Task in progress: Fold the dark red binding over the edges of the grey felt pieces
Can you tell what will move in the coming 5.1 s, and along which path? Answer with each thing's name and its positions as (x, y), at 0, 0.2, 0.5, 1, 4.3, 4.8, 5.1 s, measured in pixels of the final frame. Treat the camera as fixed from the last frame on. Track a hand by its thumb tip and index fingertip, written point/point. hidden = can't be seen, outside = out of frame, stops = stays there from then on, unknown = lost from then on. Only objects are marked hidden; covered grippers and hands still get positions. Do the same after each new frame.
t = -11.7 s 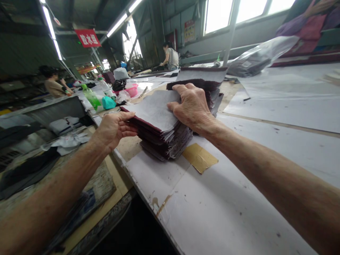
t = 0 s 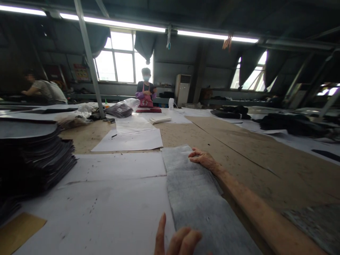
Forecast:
right hand: (190, 153)/(189, 150) (190, 153)/(189, 150) (191, 152)/(189, 151) (202, 145)/(200, 144) (225, 191)/(218, 187) (230, 189)/(222, 186) (231, 188)/(222, 185)

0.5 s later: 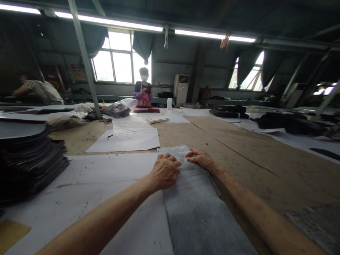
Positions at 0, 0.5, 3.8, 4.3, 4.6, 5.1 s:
right hand: (188, 152)/(186, 150) (199, 144)/(197, 143) (222, 191)/(215, 186) (227, 189)/(219, 186) (228, 188)/(219, 185) (228, 193)/(221, 191)

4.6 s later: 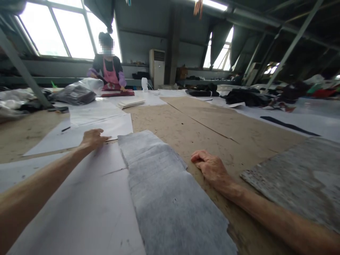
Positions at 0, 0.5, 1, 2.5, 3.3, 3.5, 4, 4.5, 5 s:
grey felt piece with dark red backing: (178, 216) (178, 216) (176, 226) hidden outside outside outside outside outside
right hand: (199, 162)/(192, 161) (198, 168)/(192, 167) outside unknown

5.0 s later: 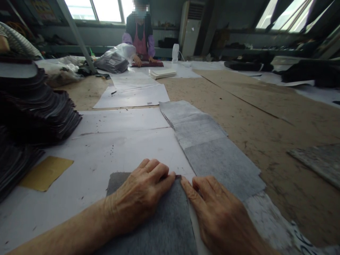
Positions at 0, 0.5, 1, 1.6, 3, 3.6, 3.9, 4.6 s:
grey felt piece with dark red backing: (154, 223) (153, 228) (153, 228) (146, 227) (128, 222) (120, 217) (121, 215) (120, 214)
left hand: (165, 183)/(177, 178) (172, 189)/(180, 181) (172, 188)/(178, 181) (146, 187)/(157, 179) (122, 189)/(135, 183) (99, 183)/(113, 188) (101, 187)/(113, 187) (91, 196)/(102, 203)
right hand: (199, 197)/(182, 181) (199, 195)/(183, 181) (193, 190)/(179, 178) (184, 197)/(168, 185) (145, 187)/(140, 183) (135, 188)/(125, 178) (130, 187)/(124, 182) (132, 187)/(113, 180)

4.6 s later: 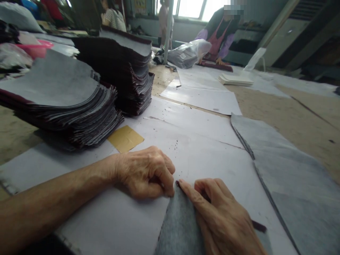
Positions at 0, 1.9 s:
grey felt piece with dark red backing: (191, 234) (200, 168)
left hand: (160, 188)/(168, 202) (192, 141)/(189, 140)
right hand: (201, 205)/(182, 184) (320, 175)/(300, 185)

